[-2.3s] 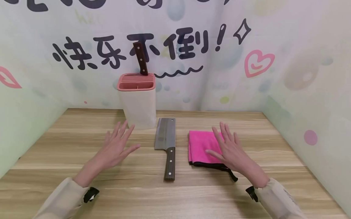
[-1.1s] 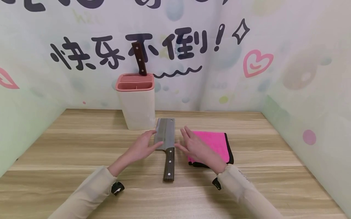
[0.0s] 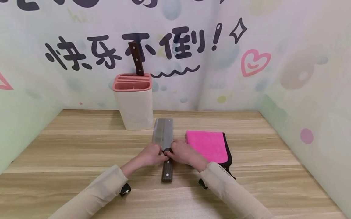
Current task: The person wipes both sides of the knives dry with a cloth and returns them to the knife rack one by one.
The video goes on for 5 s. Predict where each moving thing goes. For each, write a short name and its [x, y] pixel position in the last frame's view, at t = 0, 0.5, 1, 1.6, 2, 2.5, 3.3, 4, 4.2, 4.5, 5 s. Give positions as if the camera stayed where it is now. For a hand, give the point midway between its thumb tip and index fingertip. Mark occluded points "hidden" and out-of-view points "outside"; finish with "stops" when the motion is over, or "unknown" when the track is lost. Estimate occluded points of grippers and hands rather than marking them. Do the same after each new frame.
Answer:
steel cleaver with dark wooden handle: [166, 145] [166, 145] [166, 144] [165, 144] [165, 142] [165, 142] [170, 138] [173, 133] stops
left hand: [164, 158] [167, 159] [169, 160] [167, 160] [171, 156] [171, 156] [173, 155] [178, 150] stops
right hand: [169, 152] [170, 152] [169, 153] [167, 153] [167, 151] [166, 147] [170, 140] [173, 134] [174, 133] [173, 133] [173, 135]

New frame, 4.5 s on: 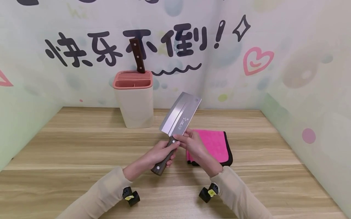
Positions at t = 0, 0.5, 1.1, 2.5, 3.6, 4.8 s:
steel cleaver with dark wooden handle: [174, 131] [173, 132] [173, 132] [166, 132] [166, 132] [167, 136]
pink cloth with black trim: [210, 146] [210, 146] [210, 146] [207, 146] [203, 134] [191, 135]
left hand: [177, 148] [176, 148] [175, 147] [168, 147] [168, 147] [171, 151]
right hand: [174, 132] [173, 134] [176, 136] [208, 155] [210, 137] [181, 136]

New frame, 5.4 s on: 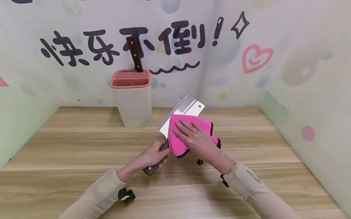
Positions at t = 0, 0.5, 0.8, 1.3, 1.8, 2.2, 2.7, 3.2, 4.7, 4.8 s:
pink cloth with black trim: [191, 134] [196, 129] [201, 124] [207, 119] [211, 116] [212, 116] [206, 120] [196, 128] [199, 124] [200, 123]
right hand: [179, 135] [185, 130] [188, 126] [194, 118] [198, 115] [197, 116] [191, 121] [183, 131] [186, 125] [187, 124]

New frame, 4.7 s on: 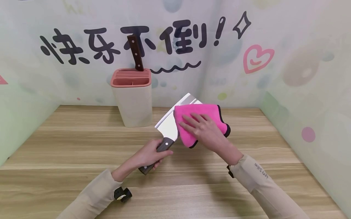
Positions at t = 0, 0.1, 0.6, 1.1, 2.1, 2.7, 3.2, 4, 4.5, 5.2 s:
pink cloth with black trim: [200, 124] [201, 123] [207, 119] [213, 117] [211, 120] [203, 126] [195, 130] [190, 131] [191, 131] [199, 125]
right hand: [186, 125] [188, 124] [194, 120] [199, 116] [197, 121] [189, 128] [183, 133] [177, 138] [178, 136] [186, 126]

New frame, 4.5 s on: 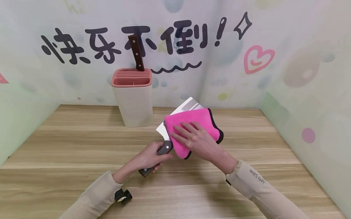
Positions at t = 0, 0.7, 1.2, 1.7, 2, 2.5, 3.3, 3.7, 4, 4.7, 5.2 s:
steel cleaver with dark wooden handle: [168, 139] [170, 138] [170, 139] [170, 139] [170, 140] [170, 140] [171, 139] [171, 139] [168, 141] [167, 146] [167, 148]
pink cloth with black trim: [191, 131] [199, 125] [205, 122] [209, 119] [213, 118] [214, 118] [203, 125] [195, 129] [191, 130] [186, 131] [185, 129]
right hand: [178, 137] [186, 127] [191, 123] [196, 119] [198, 119] [198, 119] [187, 126] [181, 131] [177, 135] [173, 137] [172, 135]

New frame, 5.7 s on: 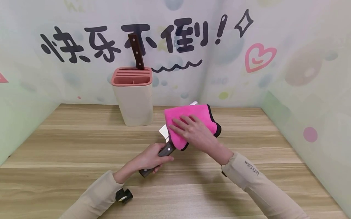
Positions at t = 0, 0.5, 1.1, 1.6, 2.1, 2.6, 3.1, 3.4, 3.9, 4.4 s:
steel cleaver with dark wooden handle: [169, 141] [172, 140] [173, 141] [173, 140] [174, 137] [172, 137] [169, 142] [168, 145] [166, 147] [169, 141]
pink cloth with black trim: [190, 125] [200, 120] [210, 116] [211, 114] [205, 114] [196, 118] [188, 122] [185, 122] [183, 125] [187, 121]
right hand: [177, 128] [186, 120] [196, 114] [197, 113] [190, 114] [181, 119] [174, 124] [171, 127] [170, 131] [175, 127]

